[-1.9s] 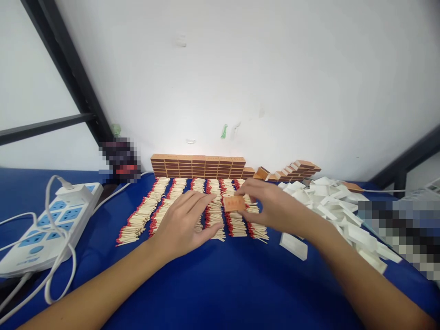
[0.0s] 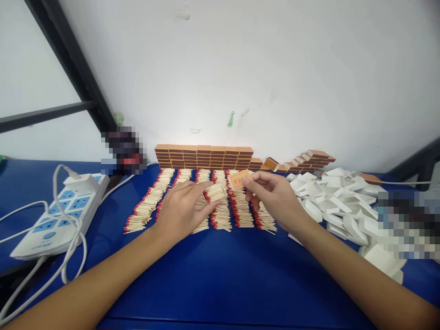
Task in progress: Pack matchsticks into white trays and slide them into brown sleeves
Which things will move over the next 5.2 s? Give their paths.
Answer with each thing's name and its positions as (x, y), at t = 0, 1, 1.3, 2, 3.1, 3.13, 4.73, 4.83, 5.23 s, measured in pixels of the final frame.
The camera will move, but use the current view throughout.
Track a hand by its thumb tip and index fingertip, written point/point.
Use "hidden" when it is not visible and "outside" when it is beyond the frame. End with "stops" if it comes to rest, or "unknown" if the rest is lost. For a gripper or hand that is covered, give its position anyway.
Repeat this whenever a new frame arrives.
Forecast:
brown matchbox sleeve: (241, 180) (259, 167) (259, 167) (261, 166) (262, 165) (262, 165) (297, 153) (287, 154) (278, 151)
white matchbox tray: (215, 192) (160, 269) (165, 261) (165, 241) (154, 243) (154, 243) (156, 263) (157, 263) (245, 230)
bunch of red-tipped matchsticks: (215, 192) (159, 270) (164, 260) (164, 231) (158, 238) stops
left hand: (219, 203)/(212, 186) (160, 282)/(165, 256) (164, 272)/(172, 253) (159, 246)/(164, 225) (152, 248)/(157, 233) (152, 249)/(157, 233) (154, 267)/(158, 251) (154, 266)/(158, 253) (239, 237)/(246, 220)
right hand: (242, 180)/(245, 188) (259, 166)/(265, 171) (258, 167)/(265, 171) (261, 166)/(267, 170) (262, 165)/(268, 169) (262, 165)/(268, 169) (299, 153)/(304, 158) (289, 153)/(292, 159) (282, 152)/(288, 159)

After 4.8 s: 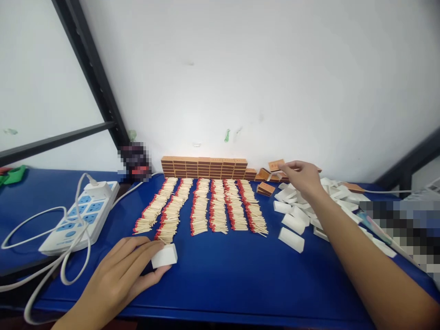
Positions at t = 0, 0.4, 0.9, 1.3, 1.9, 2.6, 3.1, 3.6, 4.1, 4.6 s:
brown matchbox sleeve: (277, 165) (269, 162) (269, 171) (268, 171) (267, 173) (270, 171) (264, 170) (262, 170) stops
white matchbox tray: (164, 256) (237, 227) (234, 239) (235, 241) (229, 228) (231, 232) (231, 231) (232, 233) (235, 244) (235, 248)
left hand: (161, 259)/(165, 246) (233, 233)/(237, 218) (233, 243)/(237, 229) (234, 246)/(237, 231) (230, 240)/(237, 242) (233, 245)/(237, 249) (232, 245)/(235, 249) (232, 249)/(237, 252) (230, 263)/(237, 261) (229, 266)/(230, 267)
right hand: (278, 165)/(282, 169) (273, 163)/(278, 170) (264, 172)/(272, 174) (273, 173)/(275, 177) (271, 172)/(271, 177) (266, 166)/(271, 166) (271, 174)/(270, 170) (269, 174)/(269, 171) (269, 176)/(270, 174) (264, 183)/(269, 183)

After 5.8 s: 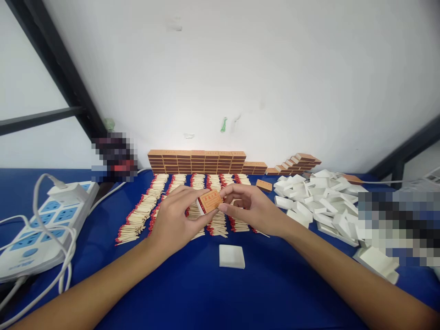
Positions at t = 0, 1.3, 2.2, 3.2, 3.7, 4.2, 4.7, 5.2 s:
brown matchbox sleeve: (210, 201) (270, 169) (251, 161) stops
white matchbox tray: (200, 205) (206, 194) (204, 203) (235, 257) stops
bunch of red-tipped matchsticks: hidden (206, 193) (204, 202) (235, 256) stops
brown matchbox sleeve: (264, 185) (264, 185) (264, 185) (264, 184) (223, 211) (216, 203) (220, 197) (263, 157)
white tray of matchsticks: hidden hidden hidden hidden (211, 214) (200, 213) (203, 205) (207, 210)
left hand: (215, 208)/(214, 193) (211, 202)/(203, 188) (217, 212)/(209, 198) (241, 282)/(237, 250) (224, 222)/(221, 200) (217, 211)/(214, 197) (215, 209)/(206, 195) (219, 215)/(210, 200)
right hand: (218, 209)/(220, 202) (275, 167)/(282, 171) (253, 162)/(255, 163) (264, 191)/(267, 185) (230, 220)/(223, 204) (220, 212)/(220, 210) (230, 188)/(237, 197) (267, 154)/(278, 167)

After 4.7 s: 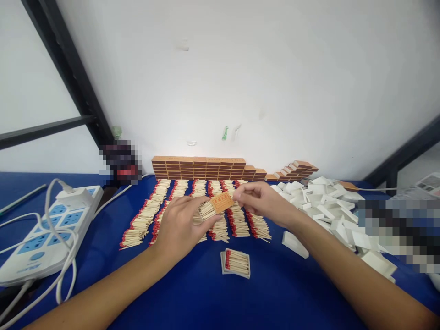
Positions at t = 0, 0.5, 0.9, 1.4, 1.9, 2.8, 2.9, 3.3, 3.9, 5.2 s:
brown matchbox sleeve: (222, 202) (263, 164) (261, 167) stops
white tray of matchsticks: (207, 210) (211, 214) (216, 221) (216, 222) (217, 237) (205, 264) stops
brown matchbox sleeve: (271, 177) (271, 177) (271, 177) (271, 177) (271, 177) (272, 175) (272, 174) (273, 173) (234, 185) (224, 199)
left hand: (218, 214)/(209, 200) (221, 220)/(213, 205) (225, 229)/(220, 213) (224, 230)/(219, 214) (227, 251)/(223, 232) (209, 290)/(205, 259) (209, 291)/(206, 259) (221, 279)/(211, 253) (220, 219)/(214, 194) (217, 214)/(210, 199)
right hand: (233, 193)/(239, 202) (266, 161)/(278, 174) (265, 164)/(269, 174) (255, 170)/(267, 166) (269, 175)/(277, 178) (270, 175)/(273, 176) (269, 173)/(272, 176) (272, 176)/(271, 175) (245, 188)/(242, 188) (227, 193)/(230, 205)

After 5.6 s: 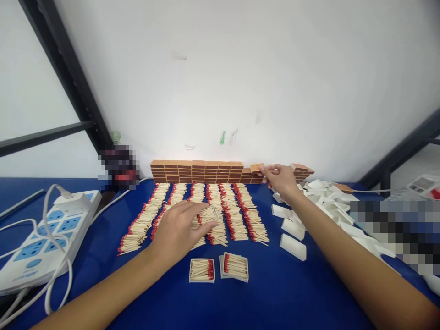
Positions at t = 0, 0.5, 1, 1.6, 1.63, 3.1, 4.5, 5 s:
white matchbox tray: (207, 215) (209, 219) (208, 215) (198, 214) (197, 215) (198, 224) (246, 184) (297, 175)
bunch of red-tipped matchsticks: (207, 214) (209, 218) (208, 215) (198, 210) (197, 210) (198, 241) stops
left hand: (216, 222)/(208, 206) (217, 225)/(210, 210) (215, 223)/(207, 203) (206, 222)/(203, 212) (205, 221)/(203, 213) (204, 221)/(201, 225) (204, 229)/(208, 227) (200, 224)/(205, 221)
right hand: (255, 163)/(263, 171) (248, 172)/(254, 171) (252, 173)/(256, 171) (206, 223)/(205, 214) (205, 223)/(205, 215) (200, 230)/(198, 218) (246, 190)/(248, 181) (285, 175)/(295, 182)

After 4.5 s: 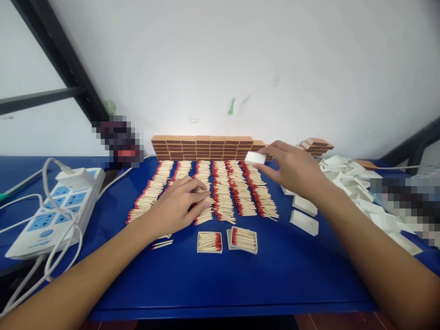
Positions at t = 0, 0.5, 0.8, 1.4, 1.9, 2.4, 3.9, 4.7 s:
white matchbox tray: (244, 238) (244, 238) (244, 238) (239, 219) (226, 201) (226, 194) (225, 190) (292, 157)
bunch of red-tipped matchsticks: (244, 238) (244, 238) (244, 238) (239, 219) (226, 201) (226, 201) (226, 210) (226, 210)
white matchbox tray: (255, 159) (313, 148) (293, 164) hidden hidden hidden hidden hidden
left hand: (210, 203)/(214, 203) (206, 199)/(211, 196) (208, 199)/(212, 195) (218, 210)/(220, 197) (224, 211)/(223, 194) (220, 200)/(225, 189) (221, 199)/(222, 183) (217, 193)/(217, 188)
right hand: (255, 164)/(257, 155) (301, 148)/(310, 156) (288, 162)/(297, 166) (240, 231)/(243, 218) (225, 213)/(221, 202) (226, 201)/(221, 191) (229, 183)/(227, 188) (287, 162)/(297, 160)

